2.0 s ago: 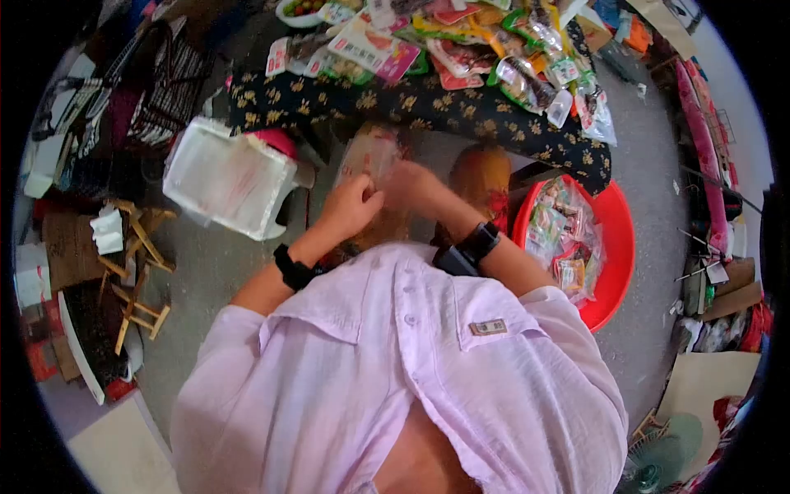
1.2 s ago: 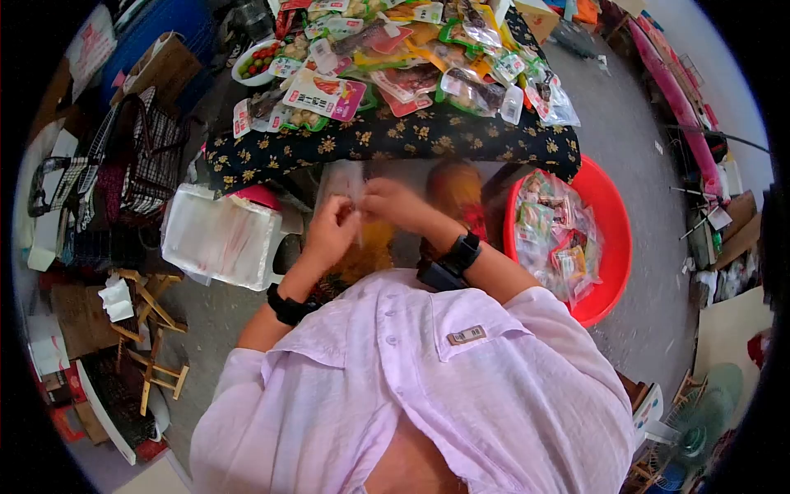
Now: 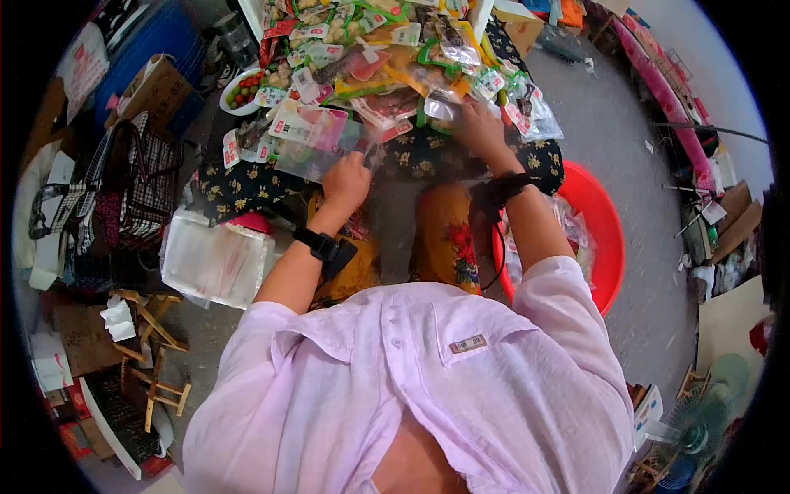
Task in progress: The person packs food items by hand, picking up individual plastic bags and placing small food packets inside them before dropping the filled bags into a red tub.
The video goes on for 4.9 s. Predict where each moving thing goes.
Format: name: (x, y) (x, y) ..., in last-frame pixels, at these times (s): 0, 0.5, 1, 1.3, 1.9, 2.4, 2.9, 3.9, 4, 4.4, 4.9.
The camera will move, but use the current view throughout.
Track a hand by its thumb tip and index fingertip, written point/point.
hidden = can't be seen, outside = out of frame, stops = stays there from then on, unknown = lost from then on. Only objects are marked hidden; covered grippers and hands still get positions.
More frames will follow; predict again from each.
clear plastic bag: (318, 148) (323, 154) (322, 157) (321, 155) (319, 157) (330, 149) (332, 137) (329, 141) (328, 141) (331, 139) (329, 146)
dark food packet with red-white label: (452, 111) (467, 115) (418, 182) (405, 173) (389, 178) (370, 155) (347, 138) (337, 140) stops
left hand: (361, 165)/(358, 160) (359, 164)/(358, 158) (363, 165)/(360, 156) (360, 167)/(363, 155) (363, 170)/(363, 154) (368, 169)/(376, 156) (364, 169)/(372, 151) (367, 171)/(371, 156) (366, 170)/(371, 155) (366, 170)/(369, 157) (363, 167)/(364, 158)
right hand: (460, 124)/(464, 103) (477, 119)/(477, 117) (413, 166)/(409, 161) (407, 160)/(399, 151) (411, 185)/(405, 183) (400, 162)/(394, 160) (393, 160)/(393, 150) (483, 114)/(495, 103) (502, 112)/(519, 97) (518, 112)/(520, 114) (536, 133)/(538, 125)

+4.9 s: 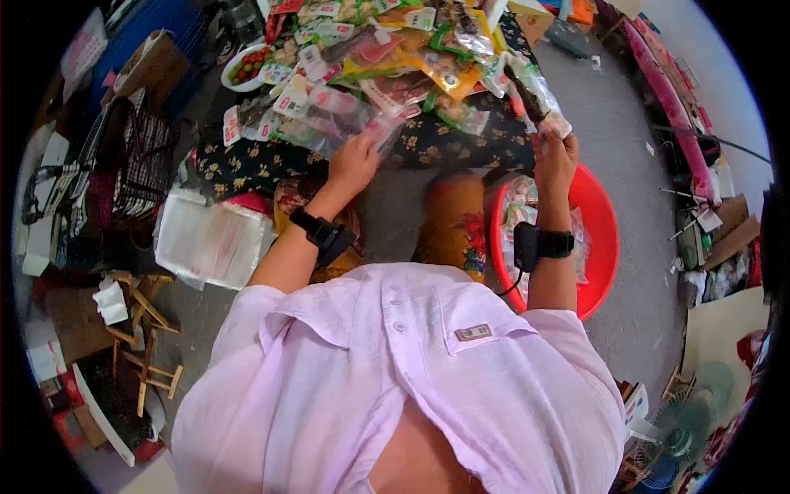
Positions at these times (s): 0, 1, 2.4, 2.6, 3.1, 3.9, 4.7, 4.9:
clear plastic bag: (336, 126) (334, 127) (335, 133) (336, 137) (335, 140) (376, 120) (431, 150) (442, 178)
dark food packet with red-white label: (342, 126) (339, 128) (335, 132) (338, 133) (333, 140) (375, 117) (425, 147) (436, 168)
dark food packet with red-white label: (538, 101) (433, 156) (428, 169) (423, 167) (370, 143) (384, 117) (433, 157) (455, 179)
left hand: (370, 150)/(371, 140) (376, 156)/(388, 146) (378, 142)/(375, 138) (387, 151)/(384, 150) (386, 157)/(387, 152) (368, 100)/(369, 98) (403, 143)/(418, 124) (405, 165)/(428, 153)
right hand: (549, 128)/(550, 121) (463, 178)/(452, 166) (450, 177)/(445, 168) (442, 170)/(438, 161) (395, 160)/(388, 158) (402, 105)/(402, 104) (445, 105)/(440, 90) (459, 114)/(453, 96)

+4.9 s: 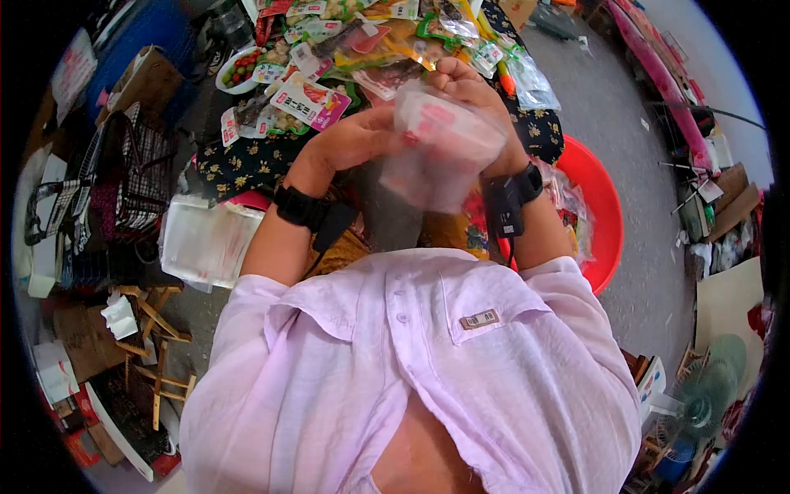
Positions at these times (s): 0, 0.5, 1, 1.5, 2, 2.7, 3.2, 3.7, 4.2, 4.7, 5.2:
clear plastic bag: (438, 146) (410, 120) (406, 158) (535, 180) (578, 229) (520, 239) stops
dark food packet with red-white label: (432, 138) (402, 119) (398, 153) (515, 172) (559, 228) hidden hidden hidden hidden hidden hidden
dark food packet with red-white label: (451, 143) (423, 123) (417, 161) (521, 188) (561, 238) hidden hidden hidden hidden hidden hidden
clear plastic bag: hidden hidden hidden hidden hidden hidden hidden hidden (216, 245) (212, 244) (298, 199)
left hand: (401, 137)/(422, 126) (370, 115)/(369, 116) (375, 142)/(377, 145) (365, 174)/(367, 168) (368, 186)/(369, 183) (364, 181)/(362, 180) (344, 175)/(344, 173) (243, 217)/(237, 212) (208, 249)/(204, 248) (191, 243)/(194, 245) (298, 218)/(303, 220)
right hand: (448, 85)/(441, 69) (478, 98)/(458, 88) (439, 147)/(434, 127) (534, 177)/(535, 173) (570, 226)/(572, 228) (596, 165)/(596, 169) (512, 191)/(512, 191) (455, 173)/(454, 167) (435, 171)/(433, 165) (425, 172)/(422, 165) (321, 196)/(318, 192)

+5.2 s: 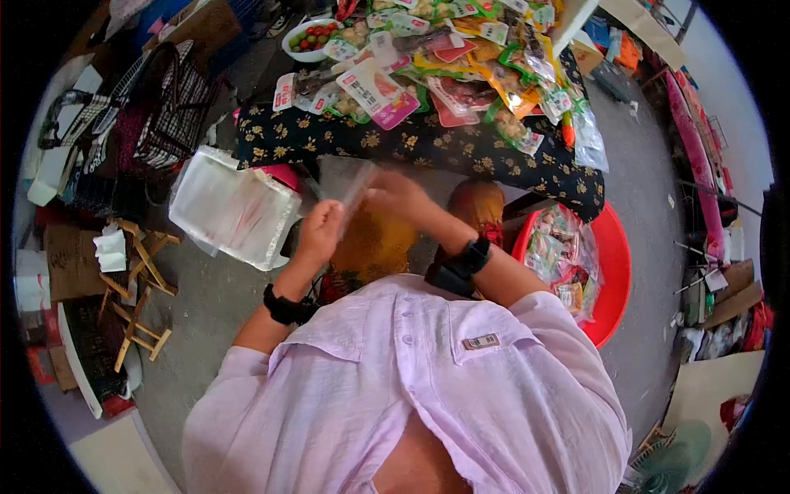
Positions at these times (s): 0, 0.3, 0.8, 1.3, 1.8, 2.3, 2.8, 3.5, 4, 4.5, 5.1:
clear plastic bag: (343, 189) (371, 190) (373, 188) (381, 184) (383, 182) (399, 80) (378, 113) (380, 121) (377, 126) (370, 132) (374, 142)
green-edged packet of pale food: (515, 130) (515, 130) (515, 130) (515, 130) (515, 130) (515, 130) (514, 130) (499, 150) (460, 154) (442, 146) (396, 138)
left hand: (338, 209)/(341, 212) (376, 207)/(365, 195) (389, 209)/(384, 206) (392, 205)/(389, 197) (383, 206)/(384, 191) (403, 127)/(406, 116) (421, 139)/(419, 134) (425, 141)/(422, 139) (424, 142)/(419, 139) (427, 142)/(426, 141) (426, 153)/(426, 146)
right hand: (371, 194)/(368, 189) (383, 189)/(383, 188) (393, 197)/(392, 196) (402, 197)/(400, 199) (404, 202)/(399, 198) (468, 141)/(469, 132) (524, 137)/(537, 138) (524, 161)/(523, 160) (486, 151)/(485, 156) (463, 154)/(464, 149) (429, 149)/(423, 149)

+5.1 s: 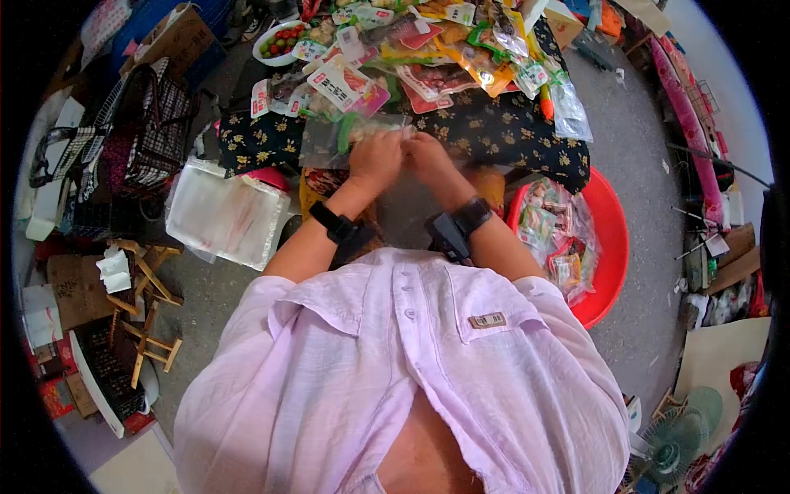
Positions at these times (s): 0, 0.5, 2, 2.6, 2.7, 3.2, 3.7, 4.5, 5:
clear plastic bag: (346, 138) (317, 129) (250, 140) (320, 106) (325, 114) stops
green-edged packet of pale food: (368, 131) (320, 122) (254, 148) (314, 102) (325, 110) stops
green-edged packet of pale food: hidden hidden (336, 88) (407, 66) (416, 79) (396, 142) (413, 163) (424, 147) (395, 150)
left hand: (399, 142)/(398, 135) (362, 140)/(362, 134) (214, 118)/(216, 114) (350, 98)/(345, 93) (372, 124)/(366, 117) (372, 136)/(396, 140) (398, 144)/(396, 130) (370, 142)/(366, 131) (370, 141)/(364, 139)
right hand: (401, 138)/(396, 138) (352, 129)/(343, 125) (330, 112)/(329, 106) (444, 83)/(439, 86) (453, 94)/(447, 97) (428, 125)/(421, 124) (432, 140)/(427, 128) (448, 152)/(446, 142) (410, 154)/(403, 140)

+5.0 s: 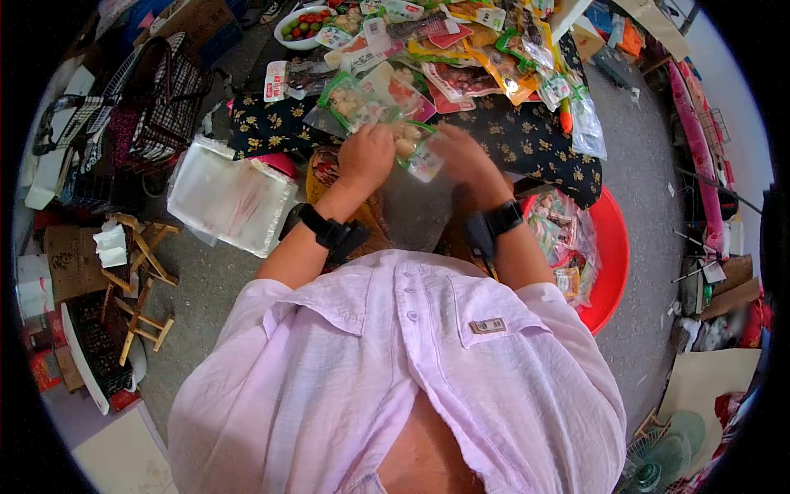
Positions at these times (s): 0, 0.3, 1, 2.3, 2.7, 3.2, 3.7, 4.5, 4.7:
clear plastic bag: (351, 106) (336, 110) (335, 112) (324, 114) (344, 101) (353, 118) (366, 140) (450, 202) (465, 210)
green-edged packet of pale food: (351, 103) (332, 105) (329, 107) (325, 104) (340, 94) (343, 112) (357, 131) (440, 186) (453, 196)
green-edged packet of pale food: (416, 148) (397, 131) (353, 115) (326, 123) (347, 109) (356, 128) (375, 154) (456, 221) (467, 232)
left hand: (391, 136)/(385, 134) (384, 134)/(377, 132) (375, 141)/(374, 135) (307, 141)/(304, 122) (310, 117)/(311, 110) (321, 117)/(319, 119) (345, 115)/(349, 115) (417, 167)/(412, 170) (435, 180)/(430, 181)
right hand: (431, 154)/(425, 139) (411, 136)/(405, 122) (375, 137)/(372, 131) (350, 149)/(360, 147) (365, 117)/(366, 113) (413, 100)/(406, 104) (412, 159)/(401, 129) (491, 208)/(495, 196) (501, 202)/(503, 197)

